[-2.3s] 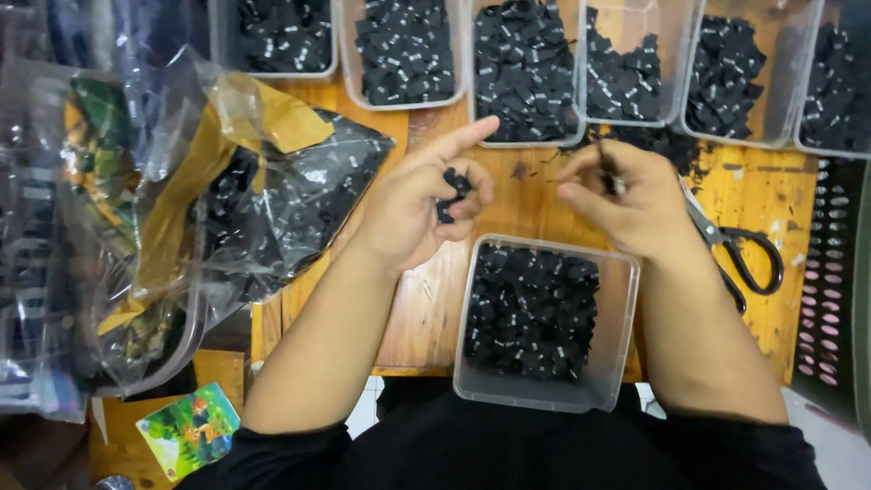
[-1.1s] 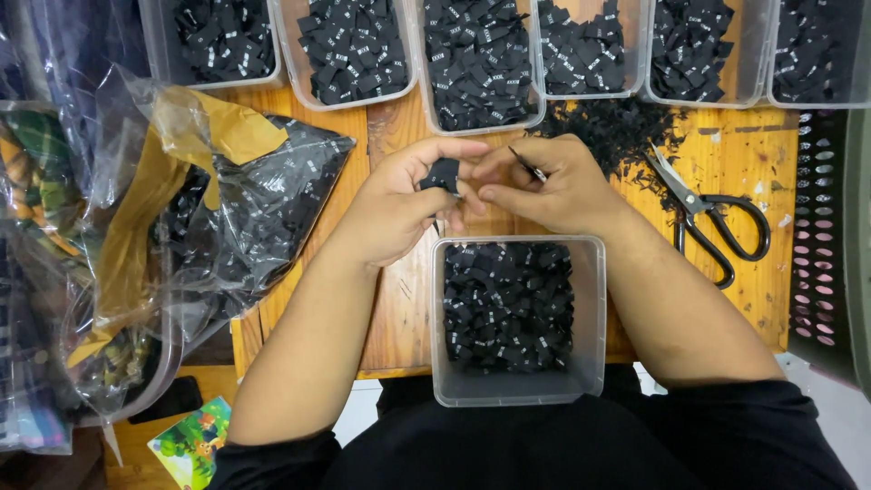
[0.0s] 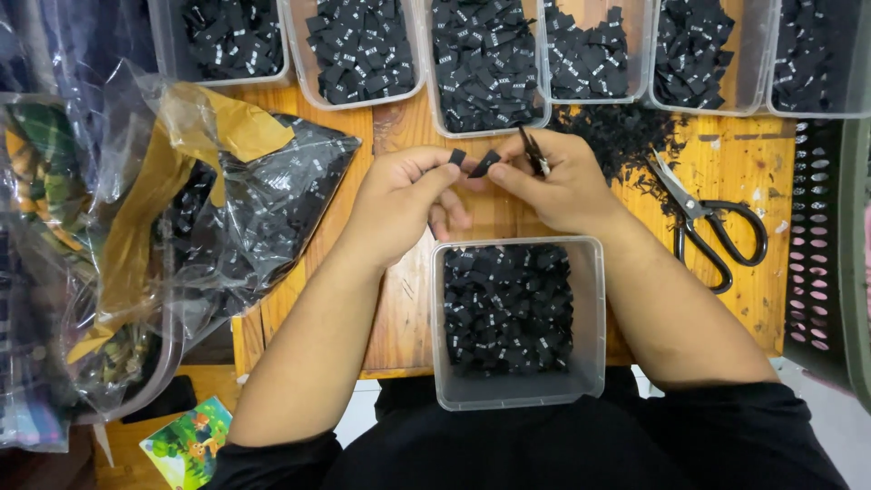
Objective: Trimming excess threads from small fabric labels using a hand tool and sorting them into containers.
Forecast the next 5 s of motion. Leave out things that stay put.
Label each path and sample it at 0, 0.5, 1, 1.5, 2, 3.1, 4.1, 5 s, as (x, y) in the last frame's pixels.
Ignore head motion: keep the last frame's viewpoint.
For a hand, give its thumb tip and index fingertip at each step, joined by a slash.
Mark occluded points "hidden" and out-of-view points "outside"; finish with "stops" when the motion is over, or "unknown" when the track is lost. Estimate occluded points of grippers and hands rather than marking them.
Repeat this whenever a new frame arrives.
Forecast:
black thread snips: (533, 152) (540, 157) (532, 160) (536, 155) (511, 154) (494, 169) stops
bunch of black fabric labels: (452, 162) (427, 193) (434, 180) (432, 179) (430, 181) (436, 184) stops
left hand: (452, 172)/(478, 169) (439, 156)/(458, 165) (482, 177)/(480, 165) (479, 176)/(479, 169) (468, 161)/(479, 166) (480, 165)/(488, 165) stops
right hand: (491, 168)/(495, 165) (495, 174)/(497, 167) (486, 177)/(493, 174) (491, 172)/(495, 161) (526, 155)/(498, 176) (505, 167)/(506, 201) stops

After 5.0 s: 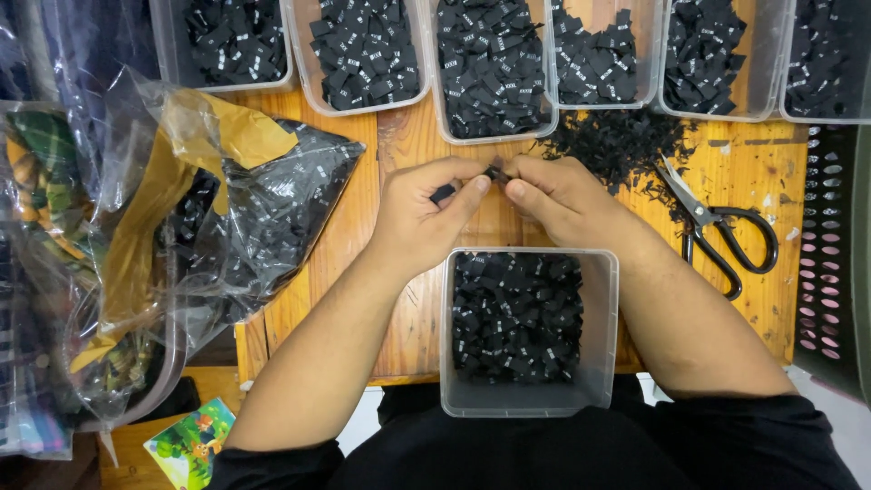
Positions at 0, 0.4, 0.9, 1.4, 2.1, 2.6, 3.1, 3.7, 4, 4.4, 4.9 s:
black thread snips: (502, 177) (499, 178) (501, 179) (500, 180) (540, 167) (537, 164) (515, 162) (499, 176) stops
bunch of black fabric labels: (442, 193) (444, 194) (442, 195) (443, 196) (444, 196) (438, 186) (428, 182) stops
left hand: (488, 175)/(496, 176) (489, 179)/(497, 177) (488, 177)/(497, 177) (491, 179)/(496, 180) (486, 177)/(491, 191) (488, 186)/(488, 172) (476, 173)/(480, 165) stops
right hand: (509, 173)/(511, 205) (507, 174)/(509, 205) (511, 174)/(513, 208) (505, 176)/(509, 207) (509, 179)/(504, 172) (498, 178)/(500, 175) (525, 167)/(506, 190) (508, 178)/(500, 199) stops

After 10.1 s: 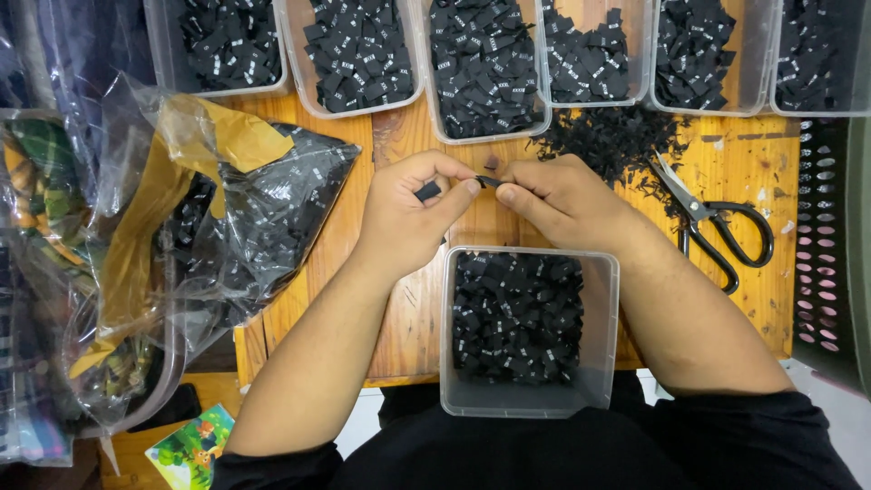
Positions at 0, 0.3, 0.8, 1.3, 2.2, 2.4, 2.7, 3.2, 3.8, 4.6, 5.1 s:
black thread snips: (493, 184) (493, 184) (491, 186) (492, 186) (534, 163) (535, 156) (532, 146) (531, 144) (534, 164) (537, 167) (555, 139)
small black fabric label: (480, 180) (481, 180) (480, 182) (481, 182) (495, 186) (500, 187) (502, 185) (408, 123) hidden hidden hidden
small black fabric label: (439, 236) (439, 236) (439, 236) (439, 236) (439, 236) (439, 236) (439, 236) (439, 236) (439, 236) (438, 203) (506, 165)
bunch of black fabric labels: (427, 192) (427, 192) (427, 192) (428, 194) (435, 195) (433, 195) (441, 197) (354, 160) (370, 176) (390, 195) (429, 204)
left hand: (473, 183)/(477, 177) (471, 185)/(477, 176) (473, 184)/(479, 175) (473, 187)/(478, 178) (484, 185)/(489, 179) (486, 184)/(489, 177) (491, 196)/(493, 179) (407, 131)/(402, 124) (402, 168)/(420, 159) (432, 208)/(434, 197) (442, 144)/(458, 177)
right hand: (504, 182)/(508, 207) (504, 183)/(506, 209) (502, 181)/(506, 211) (504, 185)/(505, 209) (499, 183)/(502, 180) (508, 178)/(510, 183) (510, 171)/(511, 178) (516, 158)/(492, 139) (511, 183)/(496, 168) (501, 186)/(491, 165) (514, 167)/(515, 161)

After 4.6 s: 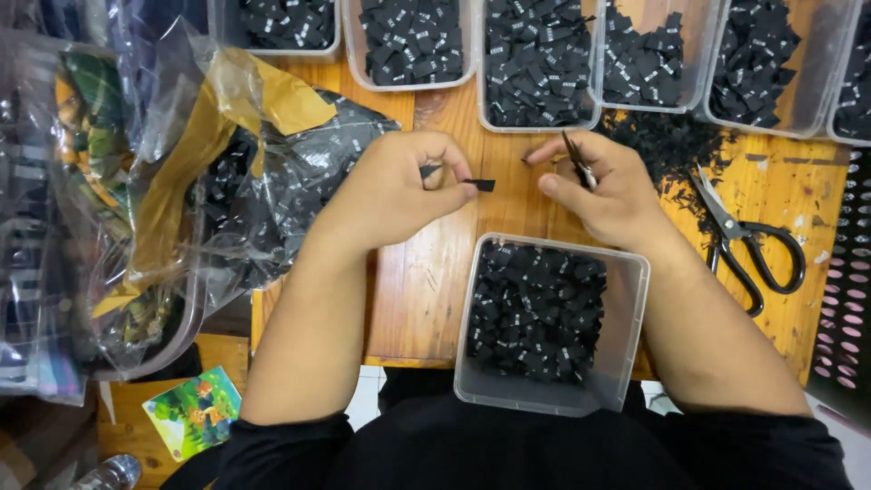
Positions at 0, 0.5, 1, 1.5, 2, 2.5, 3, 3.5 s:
black thread snips: (580, 162) (602, 135) (595, 135) (583, 153) (569, 159) (560, 169) (574, 155) (574, 156)
small black fabric label: (479, 185) (548, 156) (532, 158) (526, 162) (519, 155) (520, 186) (531, 168) (528, 178)
bunch of black fabric labels: (429, 171) (468, 186) (488, 162) (477, 159) (480, 163) (483, 188) (480, 173) (481, 180)
left hand: (470, 190)/(473, 178) (490, 125)/(501, 161) (522, 173)/(537, 147) (519, 158)/(518, 149) (531, 162)/(530, 150) (527, 197)/(525, 185) (534, 177)/(529, 161) (530, 189)/(530, 183)
right hand: (541, 177)/(533, 154) (556, 159)/(557, 153) (534, 161)/(538, 147) (530, 171)/(537, 157) (524, 170)/(531, 163) (527, 184)/(532, 177) (541, 164)/(538, 162) (537, 168)/(540, 170)

